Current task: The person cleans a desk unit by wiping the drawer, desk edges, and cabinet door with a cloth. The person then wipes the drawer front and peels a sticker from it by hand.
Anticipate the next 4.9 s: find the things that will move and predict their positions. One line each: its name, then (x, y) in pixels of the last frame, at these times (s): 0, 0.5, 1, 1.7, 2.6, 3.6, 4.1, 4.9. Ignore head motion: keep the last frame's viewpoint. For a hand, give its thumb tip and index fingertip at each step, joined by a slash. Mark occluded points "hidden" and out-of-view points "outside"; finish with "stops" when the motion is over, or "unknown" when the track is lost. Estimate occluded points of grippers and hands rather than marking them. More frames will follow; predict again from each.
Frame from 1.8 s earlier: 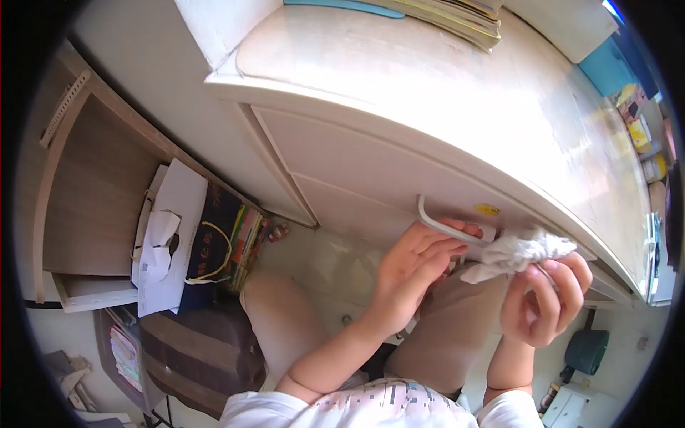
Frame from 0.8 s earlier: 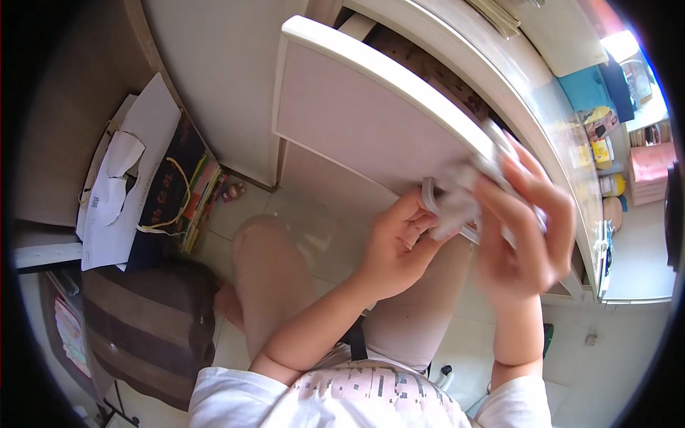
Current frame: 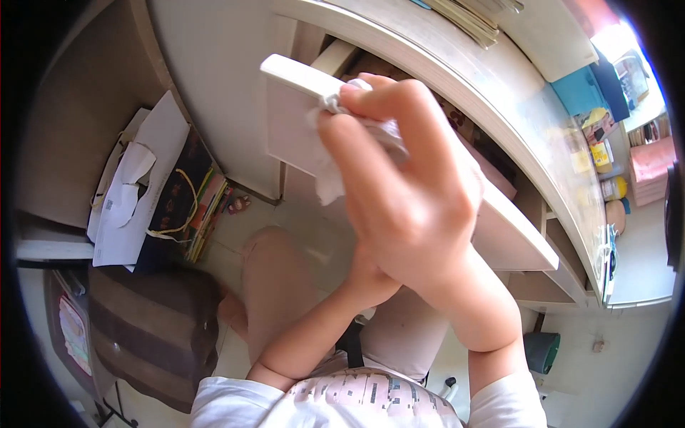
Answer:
white cloth: (334, 139) (409, 193) (507, 226) (536, 268) (540, 262) (448, 249) (449, 272) (475, 297)
pale pink drawer with handle: (471, 187) (380, 136) (402, 153) (426, 187) (430, 198) (434, 198) (424, 197) (413, 183)
left hand: (418, 246)/(412, 208) (427, 234)/(426, 213) (425, 240)/(429, 223) (417, 244)/(419, 230) (405, 248)/(413, 227) (412, 231)/(410, 245) (410, 248)/(415, 245) (436, 245)/(456, 238)
right hand: (361, 146)/(341, 129) (424, 182)/(411, 163) (495, 237)/(495, 234) (527, 277)/(535, 271) (501, 270)/(507, 275) (425, 264)/(427, 273) (453, 273)/(463, 267) (492, 298)/(495, 287)

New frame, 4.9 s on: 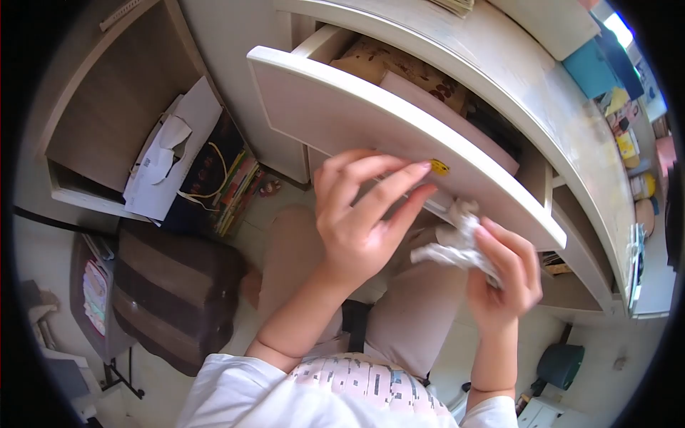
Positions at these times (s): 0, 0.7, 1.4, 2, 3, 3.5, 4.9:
white cloth: (462, 246) (510, 202) (505, 196) stops
right hand: (485, 252)/(481, 233) (511, 211)/(522, 176) (502, 213)/(523, 177) (501, 216)/(518, 176) (496, 206)/(519, 176) (494, 200)/(519, 182) (498, 206)/(516, 185)

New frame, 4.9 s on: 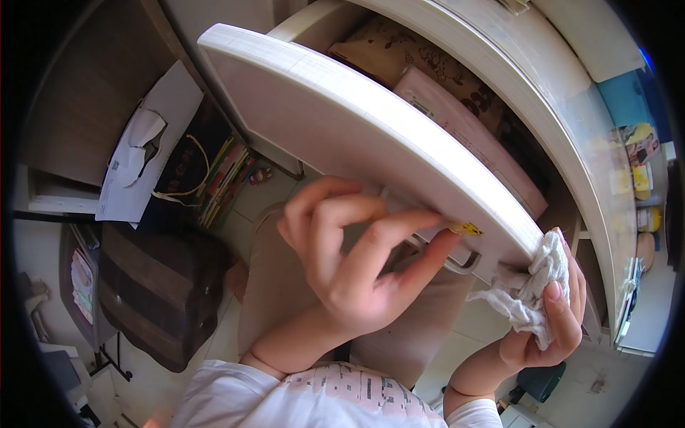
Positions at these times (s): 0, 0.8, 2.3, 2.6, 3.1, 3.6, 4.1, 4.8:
white cloth: (535, 291) (494, 332) (496, 315) (494, 311) (494, 312) (501, 313) (500, 312) (495, 312)
left hand: (424, 230)/(424, 221) (446, 322)/(435, 311) (443, 225)/(491, 206) (437, 225)/(492, 208) (438, 222)/(488, 219) (441, 225)/(492, 208) (431, 226)/(490, 206) (440, 238)/(458, 235)
right hand: (527, 298)/(556, 277) (473, 336)/(494, 344) (482, 270)/(541, 228) (482, 266)/(539, 230) (481, 267)/(540, 232) (482, 269)/(546, 234) stops

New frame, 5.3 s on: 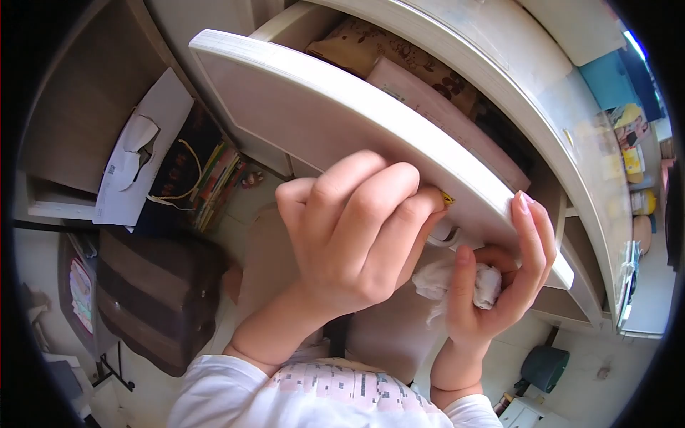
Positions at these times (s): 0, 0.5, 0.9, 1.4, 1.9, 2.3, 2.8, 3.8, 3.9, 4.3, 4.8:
white cloth: (479, 285) (477, 286) (476, 329) (585, 199) (591, 266) (469, 255) (472, 245) (477, 244) (480, 256) (480, 271) (482, 273)
yellow sticker: (447, 198) (435, 197) (452, 313) (570, 137) stops
left hand: (418, 207)/(424, 200) (401, 196)/(395, 188) (425, 319)/(441, 317) (420, 206)/(407, 181) (413, 217)/(411, 198) (354, 146)/(396, 98) (353, 154)/(398, 102) (361, 167)/(396, 127) (396, 203)/(400, 193) (409, 218)/(425, 194) (403, 213)/(425, 193)
right hand: (466, 245)/(518, 203) (465, 244)/(517, 202) (428, 304)/(441, 282) (580, 149)/(586, 156) (613, 215)/(620, 183) (448, 206)/(505, 167) (457, 211)/(495, 172) (464, 217)/(492, 176) (475, 230)/(500, 176) (474, 248)/(499, 172) (471, 255)/(497, 175)

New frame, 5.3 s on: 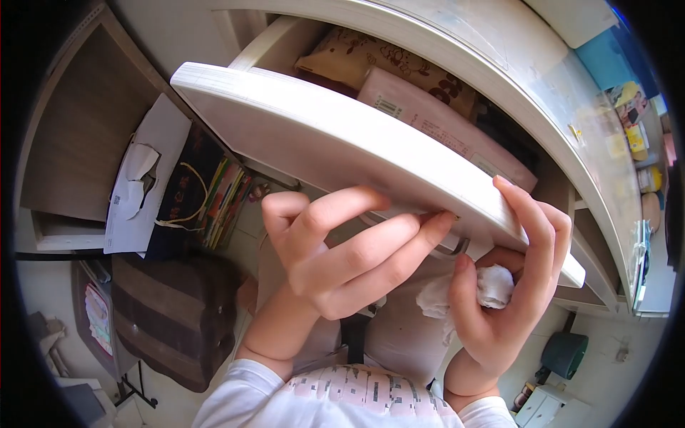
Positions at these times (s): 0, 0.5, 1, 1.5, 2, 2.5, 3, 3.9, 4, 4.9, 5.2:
white cloth: (489, 287) (488, 280) (490, 281) (491, 285) (491, 286) (488, 287) (487, 289) (464, 312) (455, 331) (594, 275) (472, 266)
left hand: (417, 246)/(435, 217) (425, 236)/(448, 214) (418, 220)/(444, 222) (412, 207)/(442, 222) (420, 213)/(445, 225) (416, 214)/(445, 226) (421, 221)/(452, 228) (428, 296)/(420, 280) (445, 308)/(437, 299) (403, 203)/(410, 205) (387, 220)/(387, 203)
right hand: (479, 266)/(501, 189) (478, 260)/(501, 180) (479, 259)/(502, 180) (479, 265)/(503, 184) (480, 263)/(501, 184) (479, 266)/(501, 188) (479, 265)/(499, 189) (435, 287)/(471, 265) (419, 311)/(444, 291) (598, 221)/(612, 184) (448, 224)/(498, 164)

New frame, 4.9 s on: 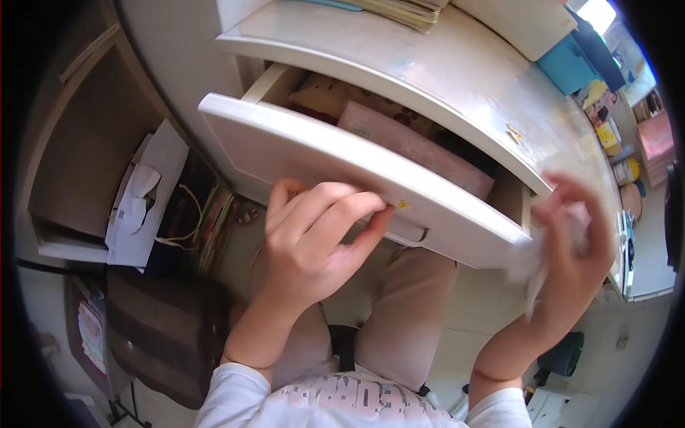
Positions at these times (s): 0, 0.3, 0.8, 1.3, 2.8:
white cloth: (541, 246) (429, 250) (427, 236) (424, 237) (437, 269)
left hand: (372, 207)/(373, 204) (361, 223)/(358, 205) (353, 232)/(353, 222) (352, 235)/(359, 233) (386, 244)/(395, 216)
right hand: (536, 201)/(545, 170) (409, 222)/(437, 169) (413, 214)/(424, 173) (406, 209)/(429, 169) (436, 259)/(432, 184)

